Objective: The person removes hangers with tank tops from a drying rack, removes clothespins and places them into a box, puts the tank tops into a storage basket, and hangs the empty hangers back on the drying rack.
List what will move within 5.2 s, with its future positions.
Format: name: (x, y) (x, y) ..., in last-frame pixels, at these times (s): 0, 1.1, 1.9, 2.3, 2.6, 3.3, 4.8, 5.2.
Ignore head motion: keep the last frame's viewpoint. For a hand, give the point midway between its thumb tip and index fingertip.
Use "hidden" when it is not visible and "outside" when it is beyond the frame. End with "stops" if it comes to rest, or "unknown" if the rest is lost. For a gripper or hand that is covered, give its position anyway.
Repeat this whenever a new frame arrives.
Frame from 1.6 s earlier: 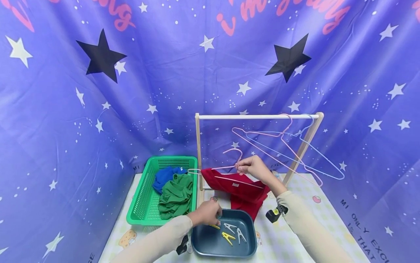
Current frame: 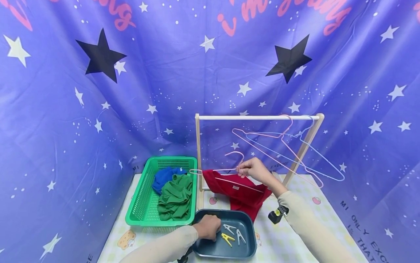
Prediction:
pink wire hanger: (236, 175) (248, 180) (246, 182) (241, 182) (238, 182) (233, 181) stops
blue clothespin: hidden (280, 196) (277, 206) (260, 212) (246, 212) (233, 208) (229, 207) hidden
left hand: (221, 239) (219, 238) (219, 236) (220, 236) (219, 236) (219, 237) (233, 205) (238, 211)
right hand: (243, 172) (257, 175) (254, 175) (246, 174) (241, 173) (237, 168) (235, 168) (232, 169)

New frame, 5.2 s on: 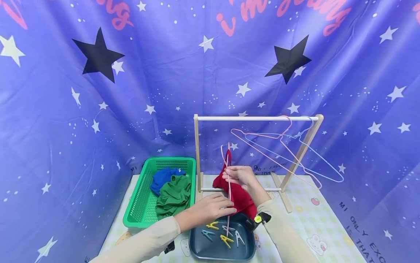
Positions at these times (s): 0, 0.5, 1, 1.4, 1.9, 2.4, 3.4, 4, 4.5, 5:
pink wire hanger: (229, 183) (229, 184) (228, 185) (227, 186) (226, 187) (225, 188) (226, 190) (229, 191) stops
left hand: (237, 212) (236, 213) (237, 215) (237, 216) (236, 217) (235, 219) (232, 215) (224, 216) (221, 225) (221, 233)
right hand: (231, 170) (230, 172) (230, 174) (228, 175) (227, 177) (227, 178) (228, 180) (230, 179) stops

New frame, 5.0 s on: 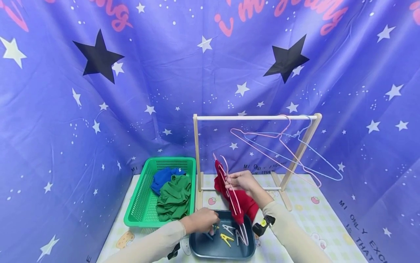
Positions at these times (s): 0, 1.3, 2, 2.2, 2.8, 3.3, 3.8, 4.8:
pink wire hanger: (231, 191) (231, 191) (229, 186) (229, 183) (238, 177) (243, 177) (245, 174) (235, 169)
red tank top: (238, 199) (237, 198) (237, 196) (238, 195) (241, 192) (244, 193) (245, 191) (243, 189)
blue clothespin: (214, 229) (218, 239) (217, 241) stops
left hand: (221, 232) (222, 239) (218, 239) (217, 240) (217, 241) (216, 242) (216, 242) (226, 178)
right hand: (232, 179) (233, 182) (236, 180) (238, 177) (247, 171) (251, 172) (254, 169) (245, 164)

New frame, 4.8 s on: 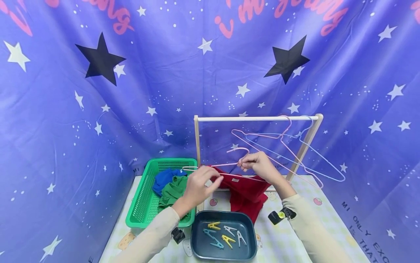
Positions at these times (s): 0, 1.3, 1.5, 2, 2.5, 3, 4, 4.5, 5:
red tank top: (244, 190) (242, 192) (241, 192) (241, 192) (240, 193) (240, 192) (238, 189) stops
left hand: (227, 179) (212, 175) (212, 176) (210, 175) (206, 175) (201, 173) (191, 169) (186, 168) (187, 170)

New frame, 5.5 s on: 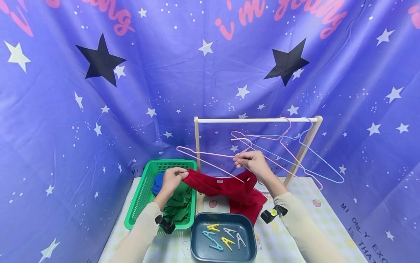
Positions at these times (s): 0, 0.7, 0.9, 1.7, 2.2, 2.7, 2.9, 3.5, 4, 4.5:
pink wire hanger: (231, 164) (223, 155) (223, 154) (230, 159) (234, 166) (237, 174) (239, 175) (246, 182) (247, 183) hidden
red tank top: (236, 191) (235, 195) (235, 195) (235, 197) (235, 196) (231, 192) (228, 189) (214, 179) (208, 165) hidden
left hand: (193, 173) (204, 175) (207, 176) (209, 177) (207, 168) (207, 152) (207, 143) (204, 112) (201, 91) unknown
right hand: (242, 160) (233, 151) (233, 149) (241, 154) (245, 162) (246, 169) (248, 171) (254, 177) (256, 178) unknown

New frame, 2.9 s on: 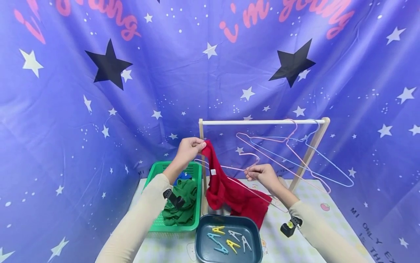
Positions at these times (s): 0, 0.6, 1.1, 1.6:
pink wire hanger: (243, 178) (251, 184) (252, 185) hidden
red tank top: (233, 191) (218, 181) (213, 167) hidden
left hand: (211, 145) (208, 114) (205, 93) unknown
right hand: (253, 173) (260, 180) (261, 180) unknown

